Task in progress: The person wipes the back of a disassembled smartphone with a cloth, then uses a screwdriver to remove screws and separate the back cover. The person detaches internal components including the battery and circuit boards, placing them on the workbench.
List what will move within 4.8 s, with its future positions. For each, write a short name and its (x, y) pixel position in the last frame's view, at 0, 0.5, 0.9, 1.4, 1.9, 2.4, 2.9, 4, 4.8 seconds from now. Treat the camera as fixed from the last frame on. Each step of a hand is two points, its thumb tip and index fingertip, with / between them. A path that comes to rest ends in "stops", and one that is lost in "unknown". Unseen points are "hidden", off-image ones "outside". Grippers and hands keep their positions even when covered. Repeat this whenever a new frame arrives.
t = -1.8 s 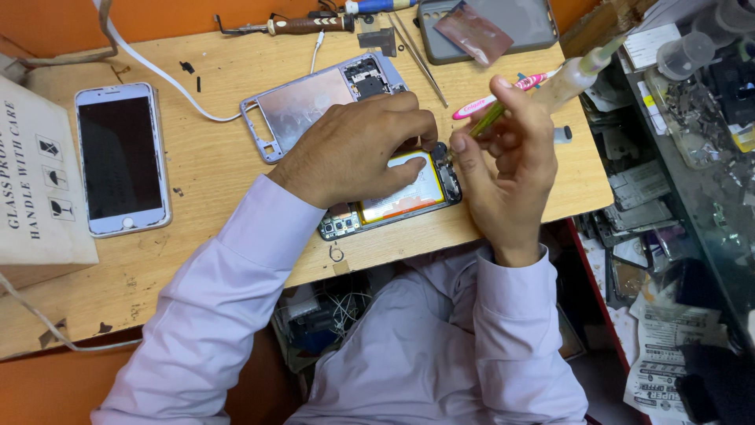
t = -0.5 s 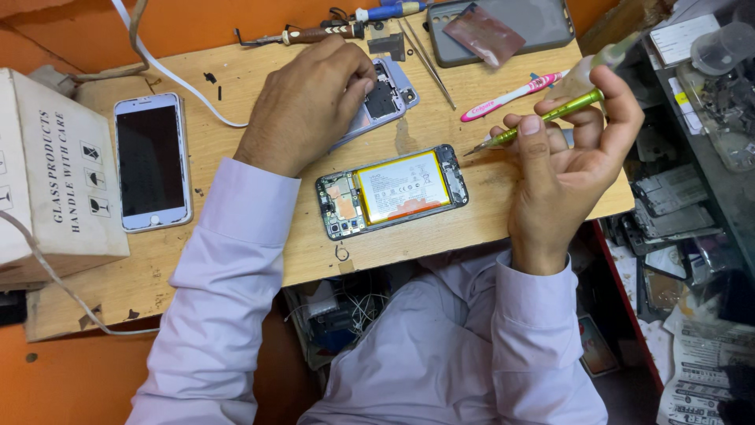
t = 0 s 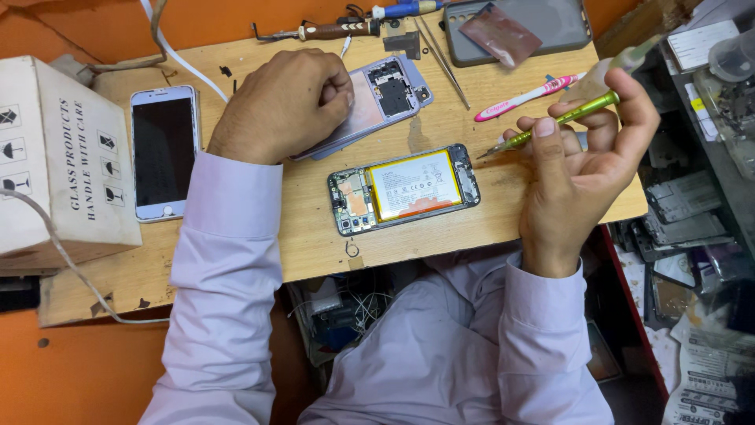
green precision screwdriver: (552, 124) (566, 134) (565, 151) (552, 134) (542, 125) (496, 88) (508, 89) (511, 93) (528, 91)
opened smartphone with yellow-edged battery: (403, 190) (403, 190) (421, 187) (419, 185) (421, 179) (432, 180) (432, 179) (437, 190) (442, 194)
left hand: (342, 99)/(336, 100) (417, 125)/(417, 106) (456, 210)/(469, 145) (453, 212)/(451, 145) (456, 213)/(445, 131) (455, 217)/(439, 140) (456, 217)/(447, 133) (457, 209)/(474, 122) (455, 207)/(463, 140)
right hand: (542, 117)/(612, 83) (566, 132)/(635, 87) (555, 161)/(616, 98) (522, 149)/(614, 102) (516, 136)/(604, 93) (475, 100)/(533, 36) (486, 97)/(558, 41) (503, 95)/(549, 40) (508, 103)/(582, 41)

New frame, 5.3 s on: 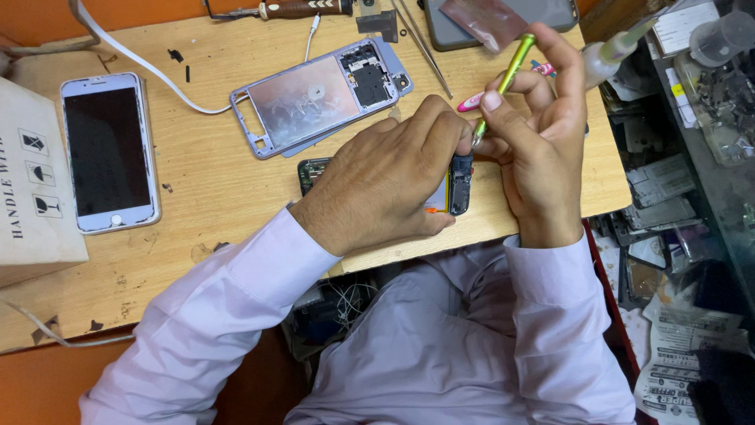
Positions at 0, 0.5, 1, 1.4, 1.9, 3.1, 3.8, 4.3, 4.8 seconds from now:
green precision screwdriver: (501, 91) (558, 103) (569, 159) (514, 141) (526, 139) (531, 141) (547, 142) (507, 182) (512, 182)
opened smartphone with yellow-edged battery: (429, 198) (419, 190) (417, 185) (420, 189) (421, 193) (414, 208) (393, 190) stops
small black speaker module: (460, 184) (493, 160) (523, 137) (475, 120) (478, 125) (481, 127) (489, 135) (483, 128) (483, 128)
left hand: (446, 207)/(452, 142) (438, 220)/(437, 148) (437, 218)/(437, 141) (442, 217)/(438, 143) (446, 220)/(460, 151) (452, 184)/(444, 168) (489, 193)/(474, 169) (428, 133)/(432, 119) (401, 95)/(402, 78)
right hand: (487, 98)/(535, 29) (536, 113)/(562, 59) (525, 136)/(538, 121) (487, 128)/(493, 106) (500, 123)/(503, 116) (507, 126)/(509, 114) (519, 125)/(520, 115) (488, 185)/(459, 162) (499, 170)/(453, 156)

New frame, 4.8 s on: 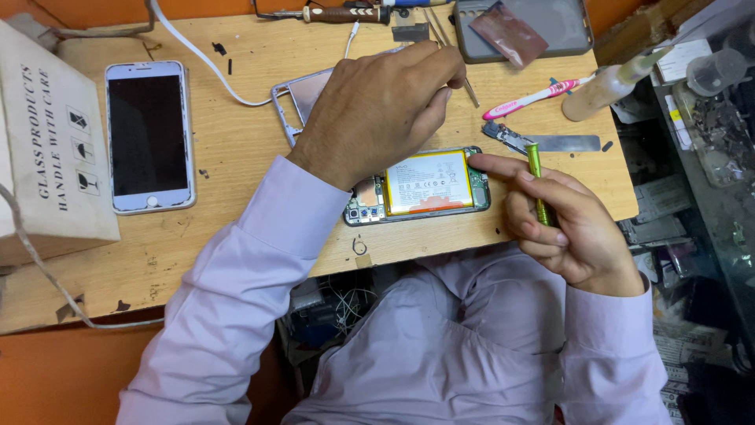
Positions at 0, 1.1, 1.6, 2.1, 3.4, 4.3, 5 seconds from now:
green precision screwdriver: (539, 189) (538, 173) (536, 170) (569, 139) (531, 111) (530, 120) (552, 196)
opened smartphone with yellow-edged battery: (416, 187) (416, 187) (416, 187) (416, 187) (416, 187) (419, 204) (411, 208)
left hand: (444, 97)/(447, 81) (434, 154)/(433, 146) (434, 153)/(434, 145) (471, 149)/(471, 136) (466, 150)/(456, 144) (462, 160)/(461, 151) (463, 162)/(475, 150)
right hand: (528, 177)/(481, 161) (522, 166)/(486, 178) (526, 166)/(481, 159) (578, 146)/(547, 119) (521, 100)/(550, 97) (516, 110)/(549, 100) (530, 177)/(529, 170)

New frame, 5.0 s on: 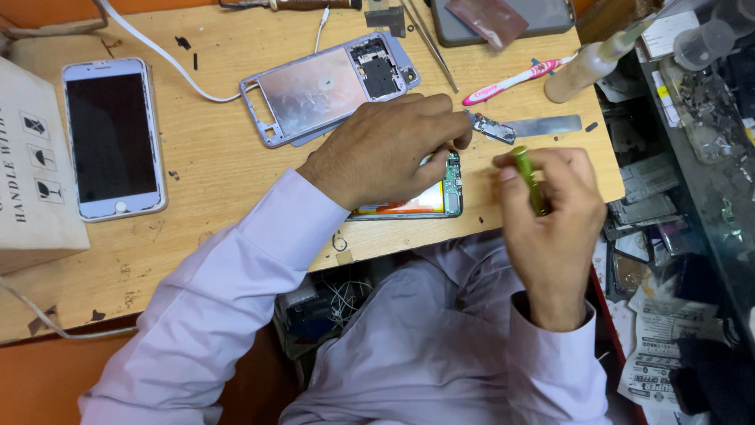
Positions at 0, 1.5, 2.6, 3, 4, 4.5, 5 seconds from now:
green precision screwdriver: (531, 187) (503, 181) (498, 186) (496, 173) (475, 190) (541, 176) (541, 145)
small green circuit board: (453, 184) (453, 184) (451, 187) (454, 182) (455, 167) (512, 146) (522, 138)
left hand: (440, 156)/(452, 143) (443, 156)/(448, 148) (444, 161)/(445, 148) (449, 160)/(441, 147) (435, 172)/(442, 152) (432, 170)/(440, 148) (433, 140)/(442, 120)
right hand: (508, 168)/(507, 161) (462, 185)/(476, 182) (457, 193)/(473, 192) (472, 174)/(485, 167) (455, 185)/(484, 186) (520, 158)/(538, 155) (535, 133)/(536, 112)

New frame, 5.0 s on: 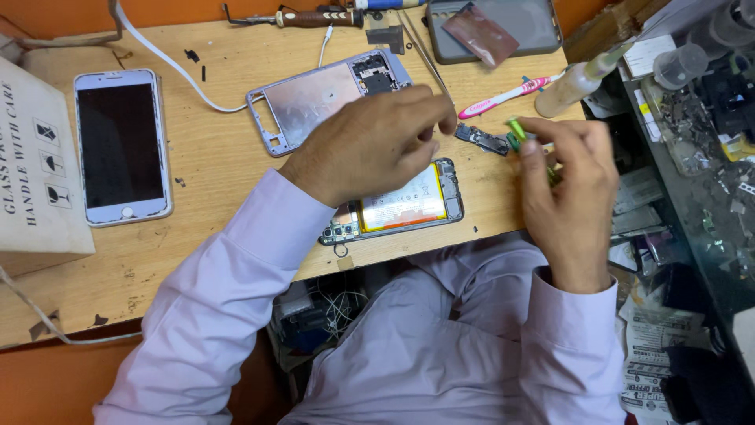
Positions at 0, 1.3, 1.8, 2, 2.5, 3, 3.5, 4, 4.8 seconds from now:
green precision screwdriver: (533, 150) hidden hidden hidden hidden hidden (496, 120) stops
small green circuit board: hidden (442, 88) (474, 106) (476, 104) (476, 102) (476, 103) (502, 94) (517, 99) (539, 141)
shiny anti-static pouch: (480, 34) (443, 81) (472, 105) (474, 101) (473, 98) (466, 94) (405, 32) (472, 61) (481, 38)
left hand: (430, 145)/(439, 126) (427, 56)/(424, 60) (446, 107)/(423, 104) (444, 100)/(434, 107) (446, 85)/(443, 96) (450, 93)/(431, 99) (390, 44)/(376, 54) (465, 10)/outside (438, 131)/(448, 120)
right hand: (527, 139)/(528, 119) (479, 72)/(463, 64) (491, 109)/(483, 97) (510, 109)/(483, 95) (499, 112)/(497, 101) (514, 108)/(504, 104) (530, 113)/(536, 103) (520, 127)/(546, 112) (536, 161)/(558, 153)

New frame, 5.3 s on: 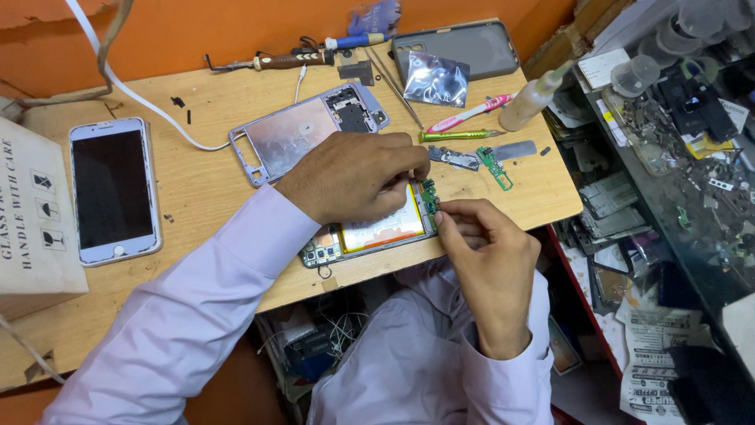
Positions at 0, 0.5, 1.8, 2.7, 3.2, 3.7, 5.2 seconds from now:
opened smartphone with yellow-edged battery: (369, 228) (369, 228) (372, 224) (402, 162) (411, 139) (416, 146) (389, 201)
small green circuit board: (431, 198) (425, 202) (425, 206) (447, 115) (429, 76) (441, 94) (420, 130)
left hand: (396, 188)/(412, 176) (398, 189)/(406, 173) (404, 244)/(396, 179) (421, 123)/(417, 91) (405, 98)/(392, 76) (415, 109)/(412, 72) (409, 112)/(408, 116)
right hand: (440, 214)/(446, 204) (436, 213)/(443, 209) (438, 199)/(440, 190) (464, 131)/(472, 122) (452, 79)/(461, 76) (464, 106)/(474, 88) (437, 120)/(438, 112)

